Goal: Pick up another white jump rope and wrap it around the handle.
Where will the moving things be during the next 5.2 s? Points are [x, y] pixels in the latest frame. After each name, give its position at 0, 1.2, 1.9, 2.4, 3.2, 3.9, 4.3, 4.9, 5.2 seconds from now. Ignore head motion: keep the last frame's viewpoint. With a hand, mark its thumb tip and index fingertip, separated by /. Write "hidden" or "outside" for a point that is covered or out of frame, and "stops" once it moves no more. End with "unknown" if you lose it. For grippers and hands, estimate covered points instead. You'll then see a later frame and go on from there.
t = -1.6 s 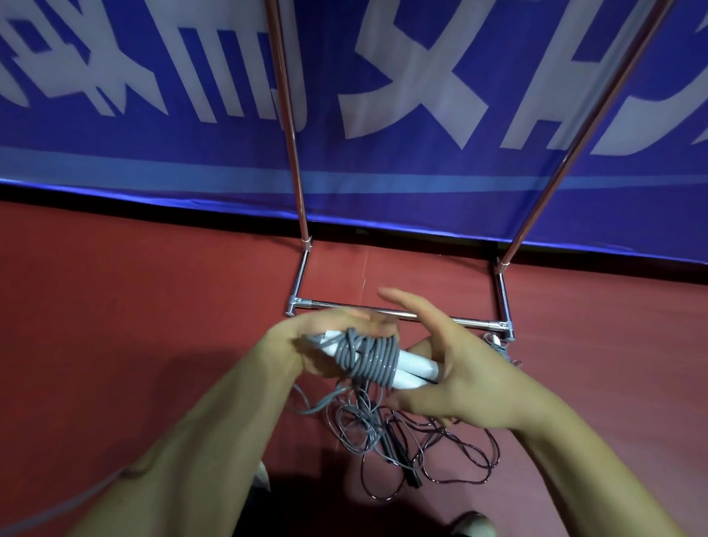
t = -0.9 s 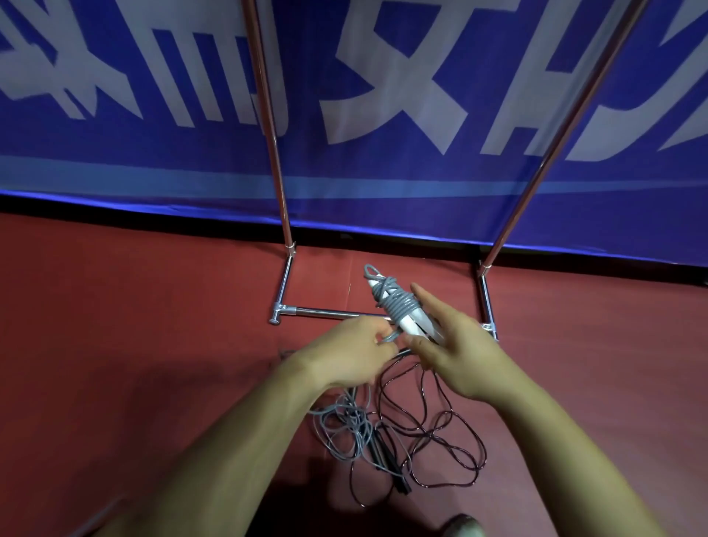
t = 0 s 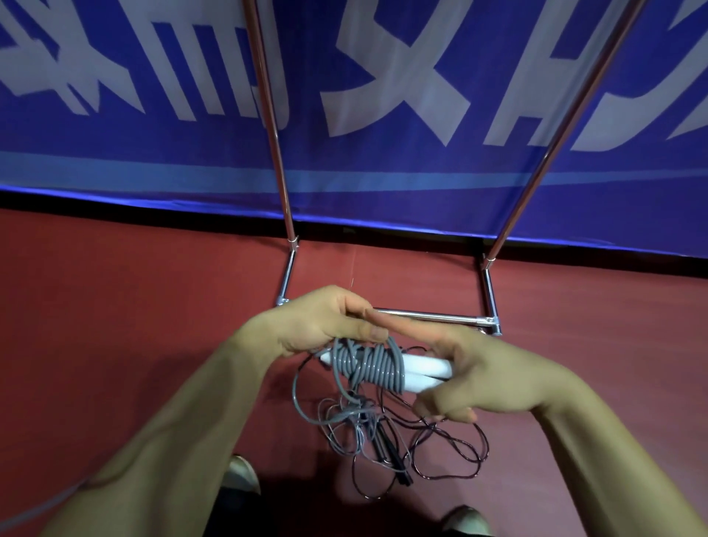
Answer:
white-handled jump rope with gray cord: [378, 367] [451, 291] [437, 272] [443, 257] [458, 249] [483, 242] [480, 249] [476, 258] [407, 286]
black-handled jump rope with gray cord: [354, 421] [342, 414] [347, 411] [350, 410] [353, 415] [340, 419] [337, 415] [334, 409] [346, 400]
left hand: [385, 341]/[393, 341] [300, 317]/[313, 318] [395, 327]/[410, 297] [382, 298]/[388, 290] [395, 313]/[403, 370] [299, 374]/[304, 405] unknown
right hand: [424, 409]/[361, 315] [468, 343]/[435, 269] [465, 310]/[421, 251] [473, 286]/[430, 241] [479, 276]/[447, 232] [490, 274]/[470, 226] unknown

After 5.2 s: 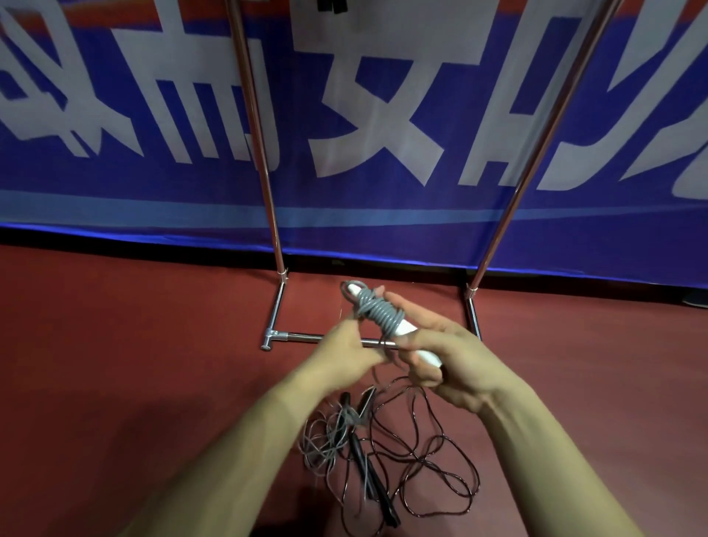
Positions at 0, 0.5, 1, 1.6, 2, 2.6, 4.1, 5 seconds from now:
white-handled jump rope with gray cord: [387, 318] [409, 322] [360, 419] [362, 406] [363, 394] [389, 378] [398, 314] [373, 408]
black-handled jump rope with gray cord: [332, 432] [331, 442] [326, 454] [329, 444] [329, 436] [325, 430] [341, 420] [317, 419]
left hand: [393, 358]/[389, 309] [402, 347]/[387, 356] [394, 401]/[376, 399] [376, 393]/[367, 364] [363, 371]/[371, 349] [349, 364]/[342, 368] [402, 344]/[393, 369] [410, 375]/[378, 380]
right hand: [396, 346]/[377, 296] [407, 351]/[423, 294] [400, 441]/[405, 423] [394, 429]/[378, 379] [388, 420]/[373, 380] [412, 399]/[383, 366] [400, 330]/[423, 322] [393, 355]/[411, 376]

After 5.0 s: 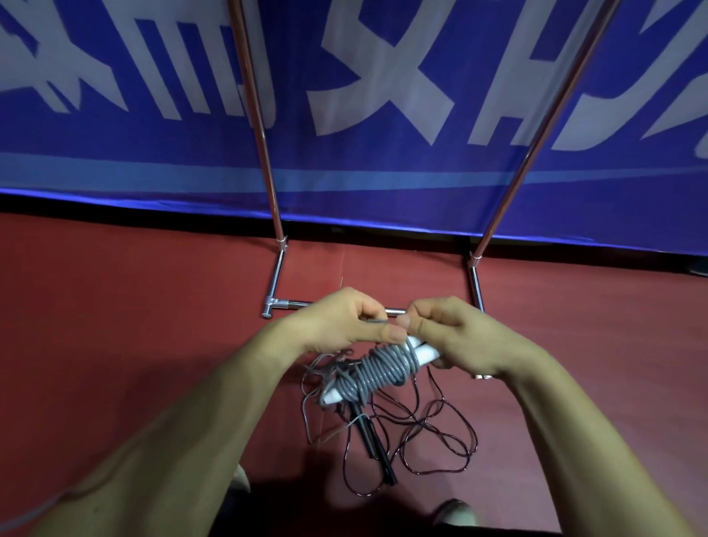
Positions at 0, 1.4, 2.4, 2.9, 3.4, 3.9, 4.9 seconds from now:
white-handled jump rope with gray cord: [378, 371] [382, 347] [385, 391] [382, 367] [391, 311] [386, 332] [366, 298]
black-handled jump rope with gray cord: [321, 382] [335, 403] [343, 394] [359, 421] [376, 375] [376, 375] [370, 362]
left hand: [418, 338]/[383, 343] [414, 301]/[400, 321] [371, 372]/[377, 370] [388, 324]/[395, 331] [326, 279]/[351, 276] [425, 341]/[379, 357] [389, 270]/[391, 265]
right hand: [399, 318]/[418, 339] [405, 290]/[418, 315] [388, 346]/[409, 348] [400, 320]/[364, 302] [435, 296]/[412, 302] [409, 314]/[390, 323] [390, 318]/[391, 321]

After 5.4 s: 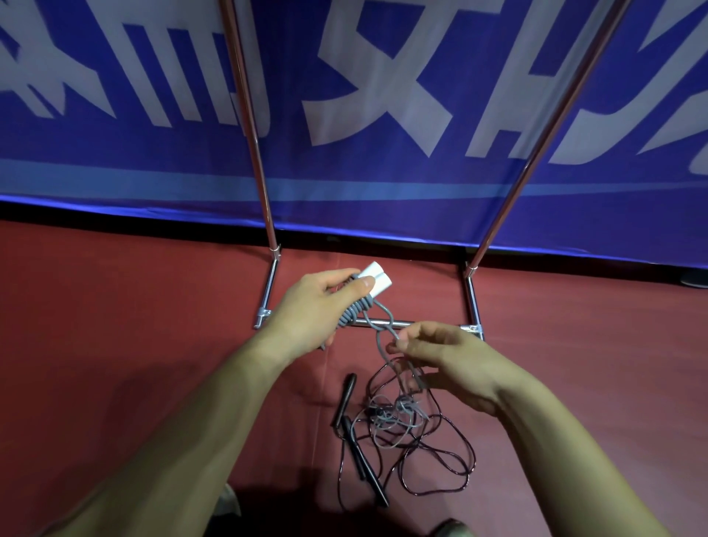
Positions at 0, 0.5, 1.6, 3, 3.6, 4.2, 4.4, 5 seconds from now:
white-handled jump rope with gray cord: [355, 307] [335, 303] [331, 298] [349, 303] [349, 307] [306, 288] stops
black-handled jump rope with gray cord: [396, 414] [378, 386] [386, 377] [384, 383] [394, 386] [409, 366] [412, 361] [409, 367]
left hand: [368, 277]/[374, 275] [352, 276]/[356, 285] [344, 261]/[352, 273] [374, 256]/[393, 260] [373, 261]/[388, 280] [323, 242]/[333, 268] [318, 235]/[334, 255] [319, 237]/[340, 254]
right hand: [397, 345]/[393, 351] [471, 273]/[463, 305] [425, 413]/[416, 384] [375, 376]/[385, 306] [409, 317]/[409, 335] [510, 235]/[470, 251] [481, 257]/[457, 283] [512, 245]/[493, 301]

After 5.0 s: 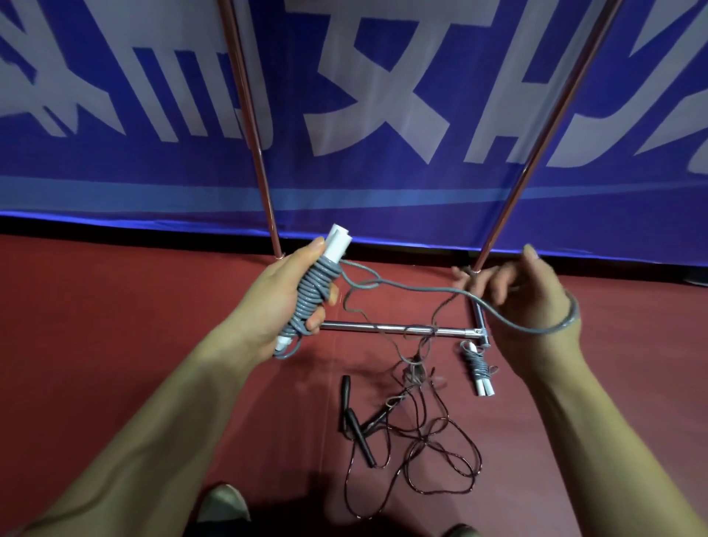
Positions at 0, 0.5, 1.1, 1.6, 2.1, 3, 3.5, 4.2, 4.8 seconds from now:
white-handled jump rope with gray cord: [313, 290] [369, 309] [421, 331] [339, 276] [278, 282] [319, 262] [294, 260] [301, 263] [305, 272]
black-handled jump rope with gray cord: [412, 368] [416, 370] [454, 366] [423, 363] [412, 382] [379, 437] [409, 420] [430, 404] [410, 404]
left hand: [322, 243]/[342, 260] [364, 261]/[397, 273] [420, 283]/[446, 309] [326, 229]/[358, 239] [281, 226]/[305, 250] [303, 201]/[339, 228] [280, 194]/[313, 224] [280, 213]/[314, 231] [300, 217]/[332, 236]
right hand: [508, 247]/[492, 302] [531, 232]/[528, 295] [547, 226]/[546, 281] [505, 281]/[483, 304] [507, 308]/[525, 291] [329, 389]/[327, 371] [429, 322]/[440, 369] [512, 257]/[524, 251] [460, 406]/[455, 406]

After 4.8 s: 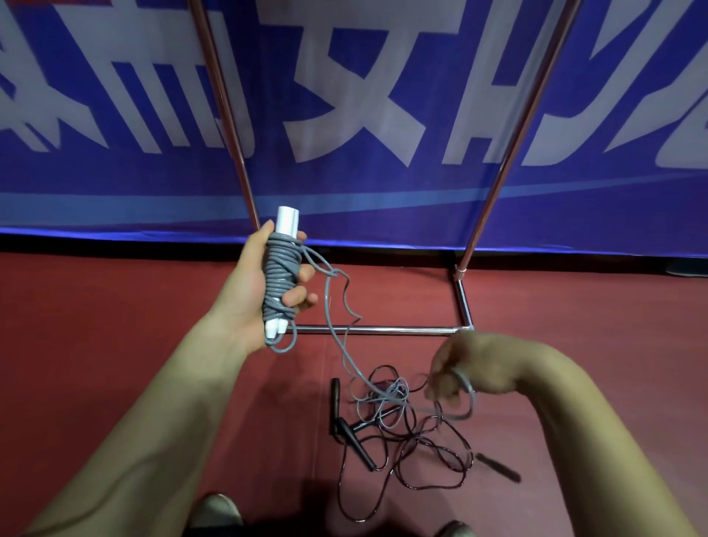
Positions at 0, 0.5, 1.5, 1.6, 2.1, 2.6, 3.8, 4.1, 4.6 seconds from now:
white-handled jump rope with gray cord: [281, 275] [316, 295] [289, 310] [288, 300] [318, 310] [302, 322] [316, 336] [296, 318] [315, 311]
left hand: [275, 221]/[307, 239] [321, 240]/[356, 262] [310, 266]/[313, 291] [304, 255]/[308, 282] [341, 262]/[342, 293] [329, 281]/[333, 301] [342, 299]/[342, 321] [312, 279]/[314, 299] [332, 262]/[349, 291]
right hand: [437, 398]/[432, 399] [371, 300]/[364, 279] [504, 287]/[496, 286] [479, 324]/[476, 330] [346, 333]/[353, 330] [472, 240]/[461, 247] [454, 266]/[469, 280] [460, 300]/[465, 325] [413, 354]/[410, 366]

